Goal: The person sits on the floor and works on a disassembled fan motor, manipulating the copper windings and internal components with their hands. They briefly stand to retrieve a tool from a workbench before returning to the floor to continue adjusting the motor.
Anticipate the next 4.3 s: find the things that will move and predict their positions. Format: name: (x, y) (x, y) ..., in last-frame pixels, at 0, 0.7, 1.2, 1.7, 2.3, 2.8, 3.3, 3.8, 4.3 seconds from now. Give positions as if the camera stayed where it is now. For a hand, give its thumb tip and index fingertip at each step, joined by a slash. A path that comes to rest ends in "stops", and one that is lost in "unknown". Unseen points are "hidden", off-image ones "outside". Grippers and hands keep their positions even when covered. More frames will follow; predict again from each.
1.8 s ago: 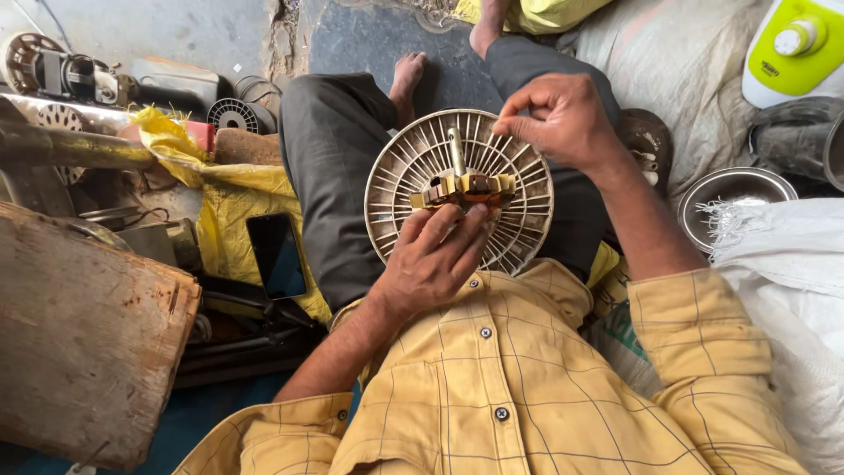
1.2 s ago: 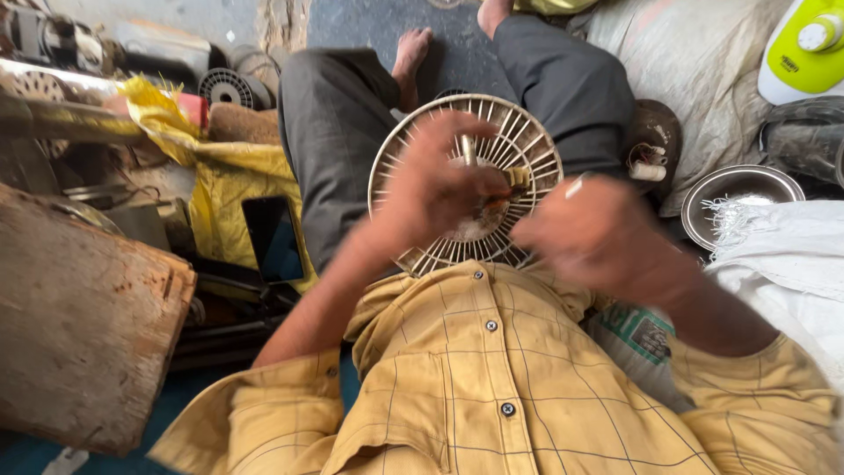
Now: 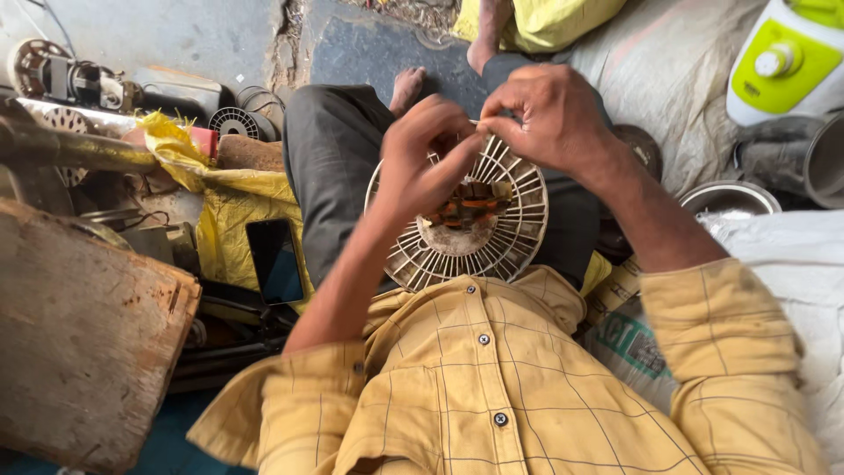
fan motor stator with copper coils: (467, 203) (467, 193) (462, 201) (473, 195) (465, 191) (464, 198) (465, 210) (478, 216) (466, 235)
left hand: (484, 149)/(470, 141) (484, 232)/(489, 214) (476, 149)/(459, 140) (473, 230)/(475, 221) (456, 203)/(442, 160) (452, 196)/(423, 146) (458, 189)/(450, 176) (477, 246)/(465, 197) (454, 288)/(457, 245)
right hand: (482, 124)/(490, 116) (571, 236)/(573, 222) (473, 115)/(493, 110) (519, 199)/(519, 191) (536, 112)/(528, 116) (496, 150)/(471, 149) (489, 171)/(464, 169) (492, 224)/(484, 198) (493, 259)/(480, 236)

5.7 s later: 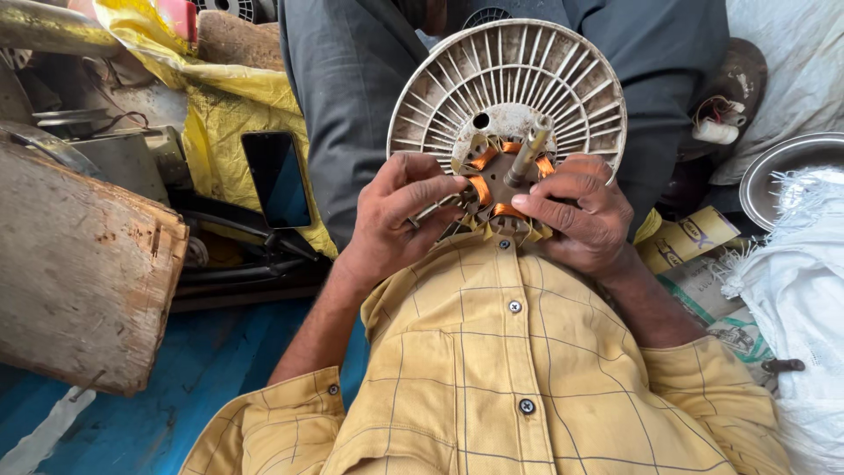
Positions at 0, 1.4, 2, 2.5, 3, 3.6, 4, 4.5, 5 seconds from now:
fan motor stator with copper coils: (502, 182) (549, 137) (512, 151) (512, 151) (534, 133) (551, 131) (518, 136) (529, 138) (522, 141)
left hand: (458, 210)/(462, 181) (535, 163)/(537, 153) (650, 105)/(637, 125) outside (531, 190)/(563, 172) (544, 143)/(526, 138) (507, 100)/(514, 87) (519, 184)/(523, 168) (547, 184)/(584, 153)
right hand: (514, 232)/(518, 203) (626, 190)/(651, 173) unknown

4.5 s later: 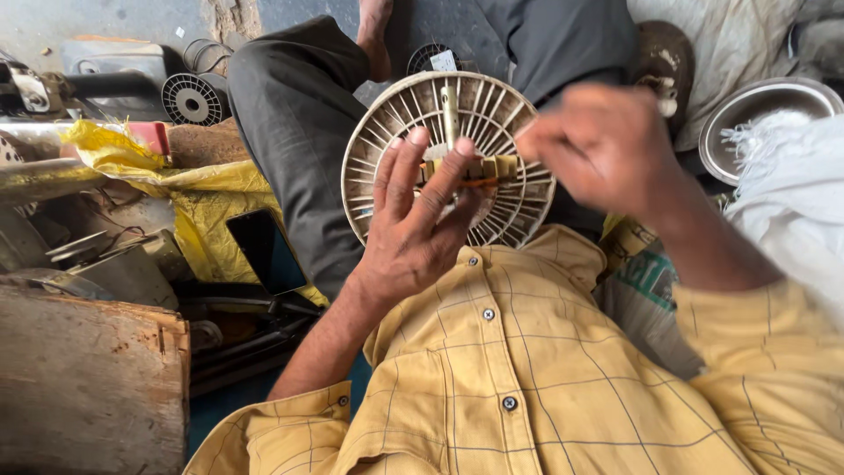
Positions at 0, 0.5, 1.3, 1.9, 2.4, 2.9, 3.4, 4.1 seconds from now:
fan motor stator with copper coils: (462, 170) (456, 174) (455, 169) (434, 156) (448, 172) (450, 171) (450, 171) (459, 173)
left hand: (472, 207)/(471, 192) (497, 201)/(520, 167) (438, 91)/(427, 80) (490, 251)/(489, 217) (518, 240)/(499, 239) (506, 295)/(494, 278) (466, 225)/(489, 196) (470, 202)/(466, 191)
right hand: (521, 147)/(528, 141) (474, 109)/(476, 102) (471, 78)/(476, 69) (559, 228)/(557, 215) (530, 217)/(557, 232) (503, 226)/(505, 205) (505, 255)/(509, 247) (493, 206)/(499, 197)

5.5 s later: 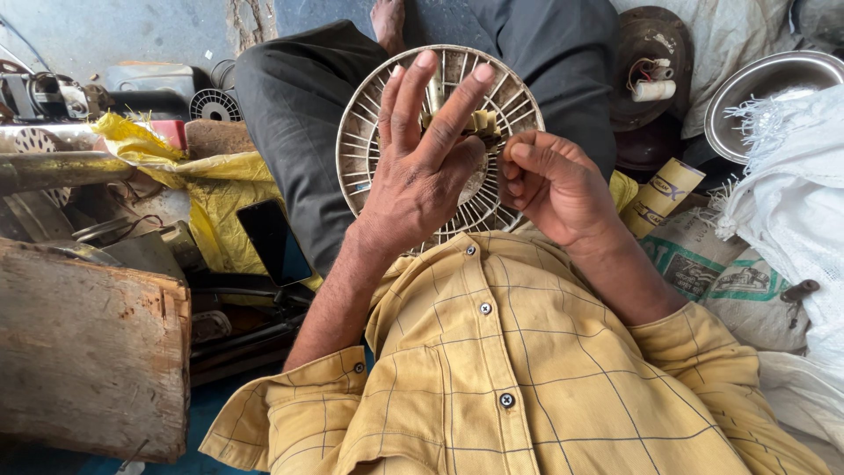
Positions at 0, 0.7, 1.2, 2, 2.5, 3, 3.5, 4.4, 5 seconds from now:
left hand: (483, 148)/(463, 167) (477, 163)/(464, 164) (486, 157)/(464, 165) (488, 160)/(470, 161) (480, 157)/(464, 164) (475, 157)/(458, 164) (474, 155)/(457, 165) (473, 155)/(451, 162) (471, 158)/(459, 151)
right hand: (524, 147)/(515, 155) (488, 158)/(492, 150) (522, 175)/(499, 154) (502, 187)/(501, 161) (499, 192)/(504, 164) (491, 193)/(494, 162) (490, 163)/(499, 141) (483, 124)/(500, 106) (470, 115)/(478, 103)

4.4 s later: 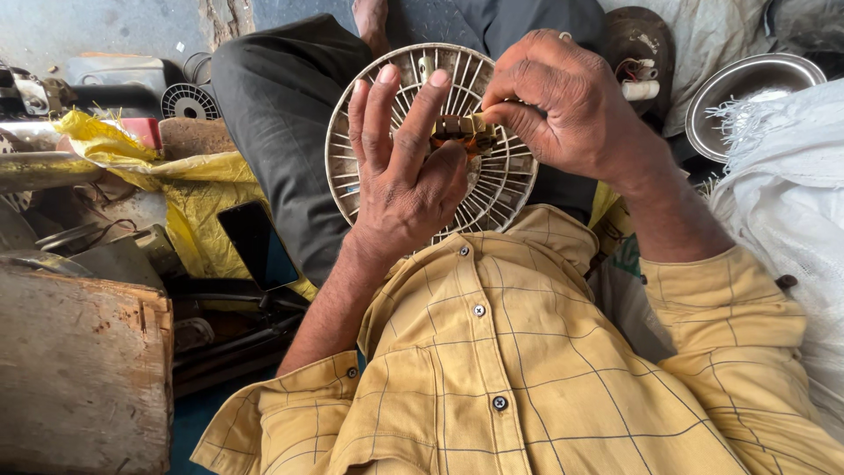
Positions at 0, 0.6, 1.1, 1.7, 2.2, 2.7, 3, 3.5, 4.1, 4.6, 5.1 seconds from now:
fan motor stator with copper coils: (448, 132) (439, 138) (434, 143) (447, 134) (447, 160) (492, 169) (498, 165) (497, 167) (487, 173) (503, 161) (499, 172)
left hand: (467, 156)/(445, 163) (466, 159)/(453, 151) (422, 159)/(431, 150) (464, 153)/(459, 143) (438, 174)/(434, 143) (489, 260)/(482, 202) (503, 230)/(490, 198) (500, 214)/(491, 191) (468, 182)/(454, 156) (504, 166)/(541, 123) (428, 191)/(415, 168)
right hand: (480, 125)/(497, 106) (464, 115)/(471, 103) (445, 129)/(447, 118) (467, 117)/(456, 116) (469, 97)/(460, 73) (566, 118)/(474, 102) (570, 140)/(499, 99) (557, 140)/(506, 92) (544, 146)/(503, 99) (509, 176)/(503, 112) (571, 116)/(484, 111)

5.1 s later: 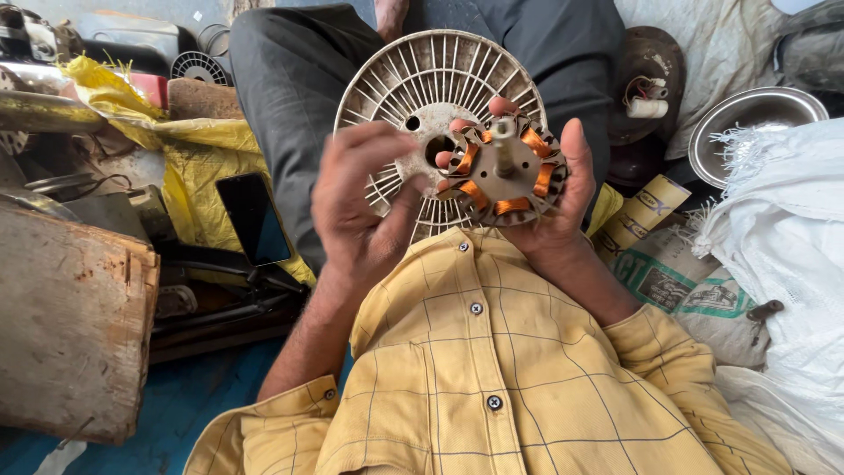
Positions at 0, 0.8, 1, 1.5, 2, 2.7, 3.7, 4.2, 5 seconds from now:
fan motor stator with copper coils: (505, 170) (511, 161) (503, 163) (472, 153) (467, 171) (467, 160) (489, 142) (481, 136) (482, 147)
left hand: (433, 177)/(423, 152) (512, 209)/(507, 186) (495, 196)/(472, 153) (476, 183)/(478, 144) (451, 143)/(446, 126) (477, 194)/(468, 151) (477, 202)/(474, 100) (466, 194)/(405, 65) (353, 64)/(300, 12)
right hand: (581, 122)/(497, 107) (573, 114)/(497, 111) (560, 119)/(480, 113) (493, 138)/(502, 114) (469, 139)/(478, 129) (523, 131)/(536, 102) (475, 159)/(489, 136) (553, 109)/(568, 90) (515, 60)/(532, 12)

